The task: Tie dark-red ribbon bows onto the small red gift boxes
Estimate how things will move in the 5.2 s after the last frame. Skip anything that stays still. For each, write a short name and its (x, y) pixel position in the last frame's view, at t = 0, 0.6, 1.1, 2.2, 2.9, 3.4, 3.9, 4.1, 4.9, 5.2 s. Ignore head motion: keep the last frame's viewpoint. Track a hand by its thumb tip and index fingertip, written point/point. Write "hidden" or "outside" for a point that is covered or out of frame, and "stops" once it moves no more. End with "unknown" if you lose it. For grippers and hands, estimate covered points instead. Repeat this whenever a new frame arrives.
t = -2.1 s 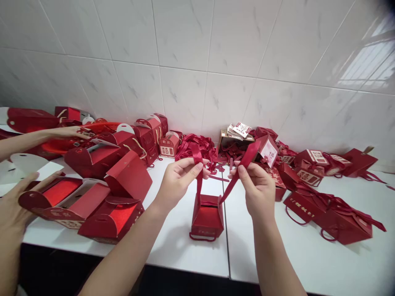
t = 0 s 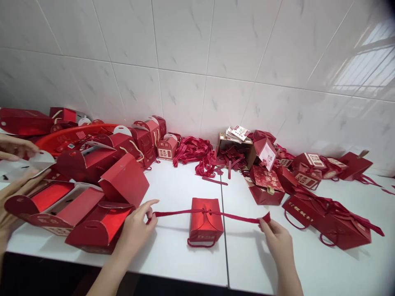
small red gift box with cord handles: (206, 220) (206, 220) (209, 221) (206, 237) (205, 236) (206, 235) (209, 233) (210, 232) (306, 156) (306, 156)
dark-red ribbon: (206, 211) (206, 213) (210, 218) (213, 219) (205, 217) (206, 219) (208, 220) (210, 220) (309, 146) (309, 146)
left hand: (154, 213)/(159, 203) (200, 210)/(193, 208) (196, 227)/(197, 233) (200, 228)/(213, 226) (193, 225)/(195, 228) (190, 226)/(190, 232) (193, 221)/(185, 225) (197, 220)/(190, 227) (198, 225)/(200, 206) (125, 224)/(111, 211)
right hand: (259, 216)/(259, 222) (215, 209)/(217, 200) (227, 208)/(228, 218) (216, 228)/(217, 228) (222, 222)/(222, 224) (226, 220)/(223, 213) (233, 229)/(229, 216) (231, 232)/(227, 211) (277, 187)/(289, 176) (240, 229)/(242, 215)

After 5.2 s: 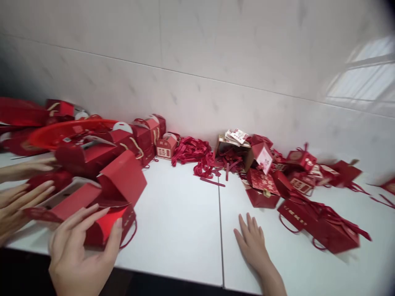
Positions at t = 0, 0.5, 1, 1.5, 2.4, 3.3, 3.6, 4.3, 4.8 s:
small red gift box with cord handles: (110, 225) (113, 227) (180, 230) (181, 226) (184, 226) (185, 223) stops
dark-red ribbon: hidden hidden hidden (206, 175) (236, 209) (272, 245) (274, 240) (278, 244) (271, 244)
left hand: (122, 221)/(109, 207) (122, 230)/(114, 219) (175, 245)/(181, 225) (179, 242)/(177, 214) (179, 239)/(180, 213) (180, 238)/(182, 212) (179, 226)/(186, 203) (185, 217)/(193, 212) (184, 212)/(188, 215)
right hand: (236, 232)/(238, 217) (237, 233)/(240, 219) (224, 194)/(223, 192) (207, 175)/(208, 174) (237, 199)/(236, 199) (222, 198)/(220, 201) (213, 204)/(213, 207) (209, 218)/(206, 222) (202, 217)/(199, 220)

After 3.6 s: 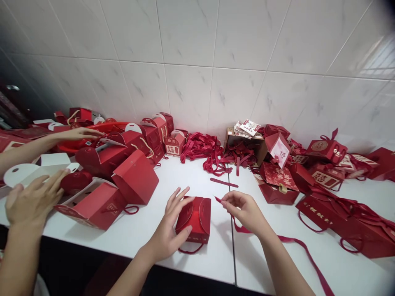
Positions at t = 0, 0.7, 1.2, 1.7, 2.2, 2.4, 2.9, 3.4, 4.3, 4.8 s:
small red gift box with cord handles: (194, 220) (197, 220) (196, 221) (197, 224) (194, 223) (193, 226) (192, 227) (192, 228) (198, 221) (198, 221)
dark-red ribbon: (290, 241) (295, 248) (287, 246) (284, 252) (212, 232) (186, 206) (183, 207) (181, 210) (195, 209) (197, 207)
left hand: (188, 222)/(194, 200) (194, 213)/(202, 209) (193, 209)/(197, 212) (186, 209)/(190, 207) (174, 213)/(173, 210) (175, 213)/(172, 210) (175, 215)/(172, 210) (179, 202)/(180, 210) (172, 212)/(177, 203) (165, 200)/(172, 196)
right hand: (222, 201)/(222, 204) (218, 216)/(215, 219) (210, 214)/(208, 217) (209, 204)/(207, 209) (212, 210)/(207, 213) (191, 205)/(187, 209) (188, 205)/(186, 212) (189, 203)/(185, 203) unknown

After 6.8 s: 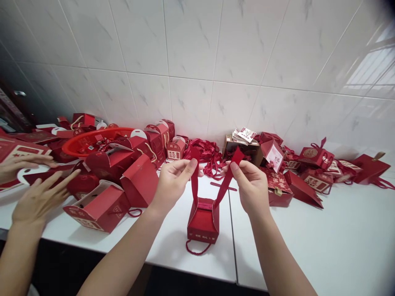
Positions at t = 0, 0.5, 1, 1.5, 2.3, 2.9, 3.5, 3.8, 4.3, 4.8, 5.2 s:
small red gift box with cord handles: (204, 221) (204, 221) (204, 221) (204, 221) (209, 214) (212, 215) (210, 230) (209, 230) (211, 224) stops
dark-red ribbon: (213, 204) (213, 175) (205, 179) (205, 211) (208, 211) (211, 214) (213, 219) (213, 222) (209, 221) (209, 220) (206, 221)
left hand: (198, 161)/(202, 172) (214, 179)/(215, 186) (202, 175)/(212, 186) (153, 213)/(152, 209) (199, 212)/(194, 208) (201, 217)/(203, 226) (204, 221)/(216, 218) (206, 223)/(215, 229) (194, 218)/(196, 221) (196, 211)/(193, 220) (192, 219)/(189, 221)
right hand: (232, 164)/(227, 165) (216, 177)/(209, 176) (221, 183)/(207, 179) (260, 216)/(258, 216) (220, 209)/(223, 209) (228, 211)/(228, 220) (214, 223)/(213, 227) (218, 229)/(218, 230) (228, 225)/(228, 225) (231, 227)/(234, 232) (227, 233)/(228, 228)

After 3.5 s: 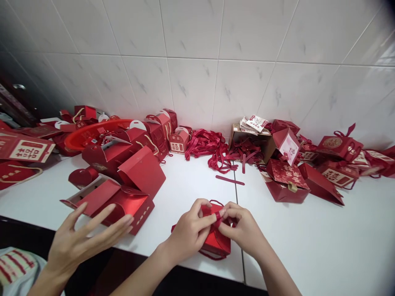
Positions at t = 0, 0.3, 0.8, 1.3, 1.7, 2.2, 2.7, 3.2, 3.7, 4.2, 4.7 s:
small red gift box with cord handles: (214, 236) (213, 237) (215, 231) (216, 230) (214, 233) (248, 240) (301, 243) (365, 246) outside stops
dark-red ribbon: (218, 218) (217, 221) (213, 221) (213, 218) (209, 220) (244, 220) hidden hidden hidden hidden hidden
small shiny red gift box: (130, 210) (130, 210) (130, 210) (130, 210) (130, 210) (130, 210) (131, 213) (190, 226) (191, 221) (193, 210) (193, 210)
dark-red ribbon: hidden hidden hidden hidden hidden hidden hidden hidden (229, 163) (232, 185) (240, 239)
left hand: (207, 220)/(221, 217) (210, 223)/(220, 229) (196, 217)/(198, 220) (198, 209)/(195, 218) (194, 217)/(191, 219) (180, 217)/(180, 202) (132, 213)/(122, 202) (182, 225)/(188, 209) (183, 217)/(185, 201) (216, 237)/(216, 210) (225, 255)/(225, 258)
right hand: (218, 222)/(218, 227) (224, 229)/(223, 231) (234, 224)/(235, 226) (238, 227)/(241, 233) (233, 234)/(234, 228) (252, 257)/(263, 216) (271, 242)/(299, 226) (227, 207)/(221, 205) (226, 160)/(228, 160) (237, 180)/(235, 182) (264, 214)/(260, 209)

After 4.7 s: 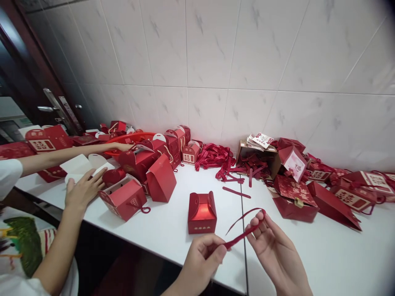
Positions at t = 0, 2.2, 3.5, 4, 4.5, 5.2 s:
small shiny red gift box: (202, 214) (202, 214) (202, 214) (210, 212) (211, 213) (213, 221)
dark-red ribbon: (242, 234) (211, 259) (333, 270) (301, 268) (292, 252) (293, 254)
left hand: (228, 245)/(228, 253) (179, 231)/(176, 232) (184, 210)/(181, 200) (203, 211)/(203, 194) (213, 200)/(219, 198) (217, 205)/(219, 210)

